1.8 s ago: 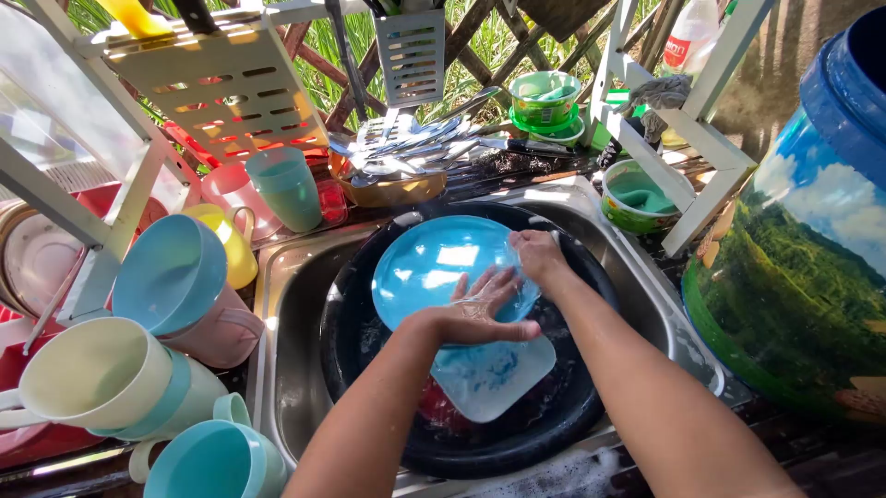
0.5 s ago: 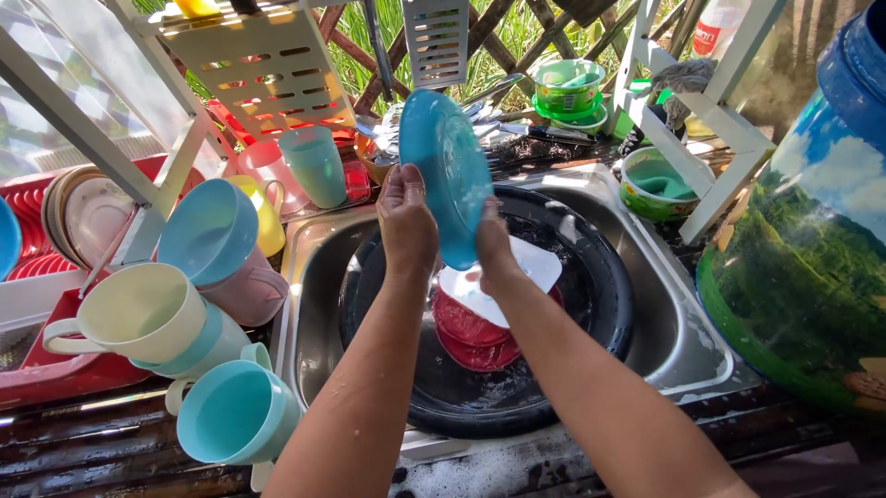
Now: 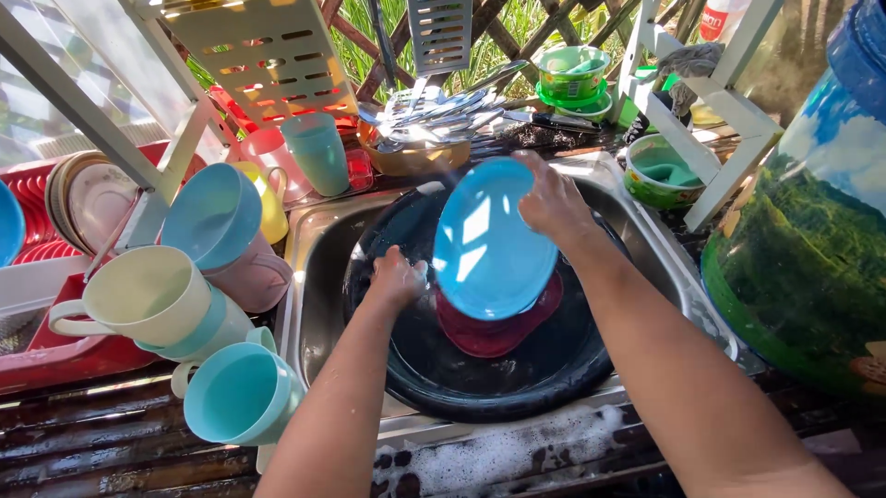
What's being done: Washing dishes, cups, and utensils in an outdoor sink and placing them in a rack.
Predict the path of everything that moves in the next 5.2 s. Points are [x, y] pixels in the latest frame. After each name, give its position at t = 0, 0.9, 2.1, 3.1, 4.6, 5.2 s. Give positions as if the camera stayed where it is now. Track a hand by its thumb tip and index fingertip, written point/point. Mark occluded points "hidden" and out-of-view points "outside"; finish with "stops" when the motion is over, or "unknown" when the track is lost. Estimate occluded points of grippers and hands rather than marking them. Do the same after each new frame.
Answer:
blue round plate: [494, 238] [468, 287] [536, 176] [519, 247] outside outside
white square dish with blue print: hidden hidden [469, 279] [451, 273] outside outside
left hand: [426, 267]/[399, 251] [423, 261]/[408, 266] [424, 267]/[412, 259] [433, 255]/[414, 254] outside outside
right hand: [530, 196]/[520, 153] [508, 245]/[526, 239] [593, 145]/[568, 85] [537, 198]/[545, 188] outside outside

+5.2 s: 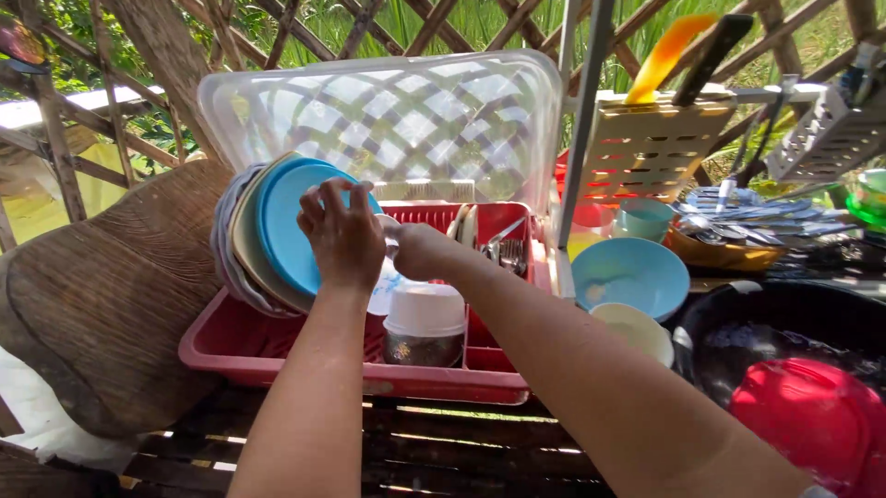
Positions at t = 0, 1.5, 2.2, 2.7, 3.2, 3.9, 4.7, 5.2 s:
white square dish with blue print: [383, 277] hidden [398, 254] stops
red oval lid: [806, 415] [731, 374] [719, 332] [729, 373] [688, 337] [770, 296] [351, 191] [364, 238]
red oval lid: [790, 464] [790, 464] [767, 381] [765, 401] [801, 411] [808, 295] [347, 194] [367, 241]
left hand: [369, 215]/[363, 187] [711, 351]/[706, 352] [720, 333]/[711, 318] [724, 383]/[710, 384] [696, 346]/[676, 326] [832, 303]/[802, 279] [354, 187]/[308, 165] [367, 249]/[302, 243]
right hand: [390, 251]/[382, 235] [745, 377]/[737, 381] [748, 394]/[748, 369] [814, 329]/[807, 333] [840, 338]/[832, 337] [885, 242]/[873, 238] [439, 175]/[449, 121] [424, 270]/[407, 262]

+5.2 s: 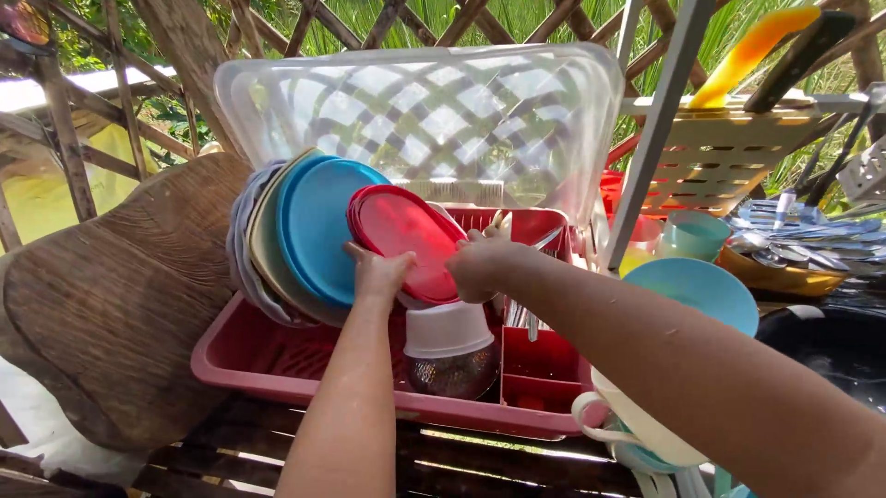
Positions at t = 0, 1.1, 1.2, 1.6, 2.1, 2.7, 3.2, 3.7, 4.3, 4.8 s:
red oval lid: [404, 242] [405, 208] [395, 196] stops
red oval lid: [408, 246] [371, 291] [376, 261] stops
light blue bowl: [695, 295] [695, 295] [691, 299] [678, 315] outside outside [862, 414] [884, 442] [770, 294] [432, 319]
cream plastic mug: [645, 422] [645, 422] [645, 422] [671, 414] outside outside stops
left hand: [410, 258]/[340, 247] [449, 252]/[406, 198] [489, 245]/[462, 200] [712, 397]/[639, 362] outside/[853, 343] [801, 470]/[760, 441] [839, 470]/[817, 466] outside/[825, 433] [885, 354]/[774, 235] [467, 334]/[388, 323]
right hand: [481, 289]/[459, 276] [493, 278]/[461, 262] [538, 263]/[496, 264] [774, 397]/[706, 361] outside [868, 466]/[849, 422] [850, 456]/[825, 413] outside [875, 273]/[824, 295] [477, 330]/[462, 297]

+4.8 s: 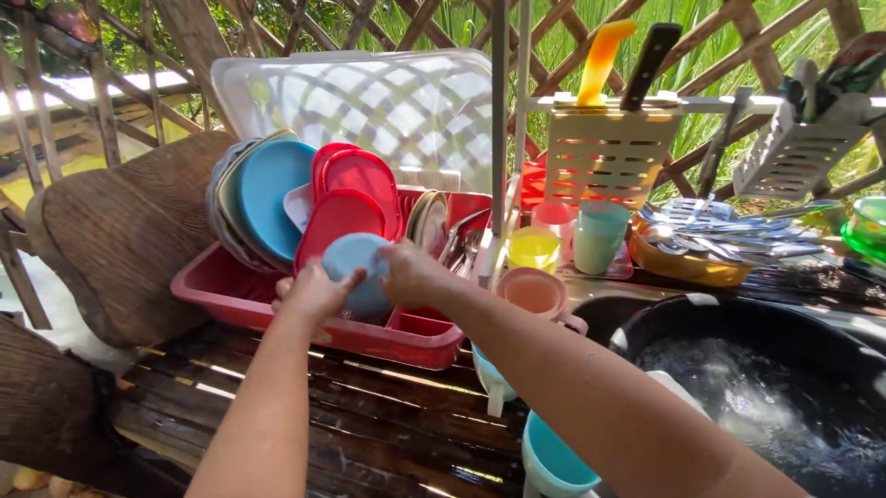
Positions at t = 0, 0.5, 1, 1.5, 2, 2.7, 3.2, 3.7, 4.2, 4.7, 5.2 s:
yellow oval container: [688, 263] [688, 263] [686, 260] [673, 271] [681, 236] [737, 349] [749, 350] [728, 346] [730, 360] [716, 366] [708, 357]
bunch of metal cutlery: [727, 231] [727, 231] [714, 222] [720, 225] [741, 249] outside stops
slotted spatula with black handle: [819, 258] [819, 258] [819, 258] [819, 258] [816, 277] outside stops
long metal ladle: hidden hidden [796, 196] [813, 196] [829, 201] outside stops
left hand: [369, 274]/[319, 266] [487, 231]/[469, 213] [669, 244]/[652, 243] [635, 245]/[617, 232] [646, 272]/[608, 250] [692, 352]/[712, 338] [686, 374]/[664, 336] [634, 398]/[637, 394] [613, 333]/[617, 366] [667, 346]/[657, 336] [653, 343]/[653, 316]
right hand: [383, 275]/[378, 251] [487, 237]/[477, 234] [742, 247]/[742, 260] [730, 235]/[720, 238] [737, 260]/[724, 256] [788, 447]/[810, 446] [746, 383]/[742, 354] [711, 400]/[696, 358] [724, 324]/[737, 333] [667, 371]/[677, 354] [653, 369]/[647, 344]

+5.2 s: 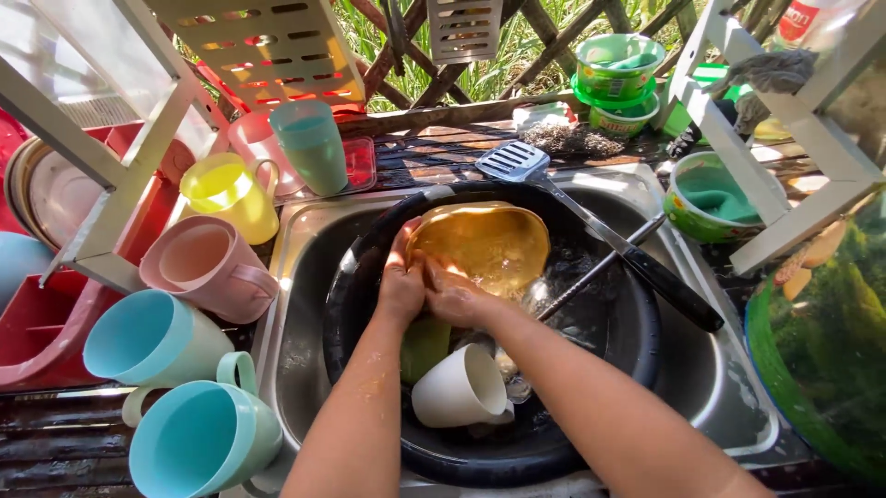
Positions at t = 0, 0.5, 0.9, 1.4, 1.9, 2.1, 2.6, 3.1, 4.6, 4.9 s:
cream plastic mug: [461, 387] [461, 387] [461, 387] [461, 387] [461, 387] [461, 387] [461, 387] [461, 387] [461, 387] [446, 365]
yellow oval container: [479, 250] [474, 262] [456, 220] outside outside outside outside outside outside outside
left hand: [422, 252]/[418, 222] [421, 264]/[420, 276] [436, 222]/[396, 202] outside outside outside outside outside [434, 342]/[431, 290] [470, 329]/[413, 255]
right hand: [417, 285]/[417, 255] [497, 262]/[474, 260] [480, 183]/[460, 182] outside outside outside outside outside [472, 295]/[488, 294] [499, 340]/[489, 303]

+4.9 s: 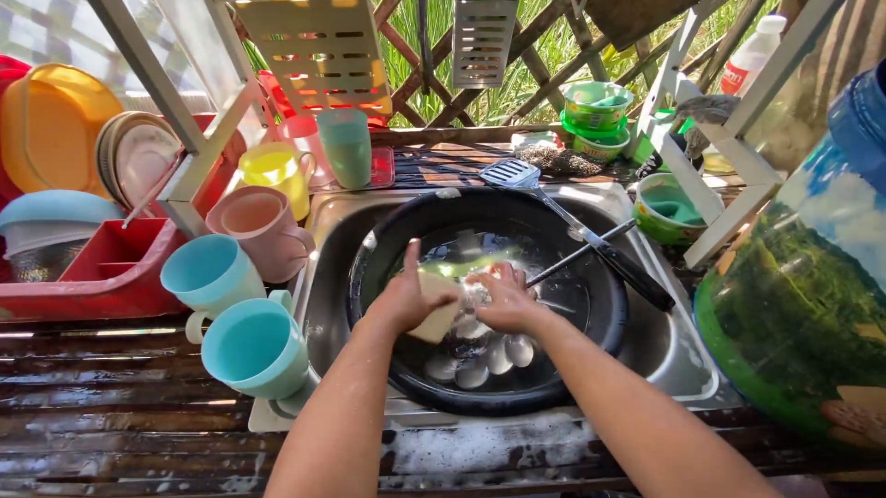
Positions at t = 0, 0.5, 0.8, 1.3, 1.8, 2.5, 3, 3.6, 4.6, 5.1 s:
cream plastic mug: [435, 306] [426, 248] [448, 253] [489, 251] stops
long metal ladle: [561, 266] [561, 266] [561, 266] [571, 291] [581, 306] [466, 212] [467, 285] [475, 290] [148, 156] [181, 228]
teal plastic mug: [255, 347] [255, 347] [289, 361] [323, 320] stops
left hand: [454, 301]/[412, 242] [377, 239]/[362, 225] [342, 294]/[299, 256] [477, 346]/[448, 310] [450, 312]/[440, 305] [426, 109]/[414, 105] [417, 281]/[389, 255] [436, 269]/[411, 276] [29, 183]/[58, 177] [77, 157]/[100, 156]
right hand: [478, 320]/[472, 292] [441, 245]/[443, 251] [434, 288]/[440, 270] [496, 341]/[508, 309] [502, 323]/[518, 312] [483, 210]/[471, 257] [499, 300]/[501, 295] [508, 282]/[532, 309] [144, 223]/[127, 195] [164, 212]/[172, 209]

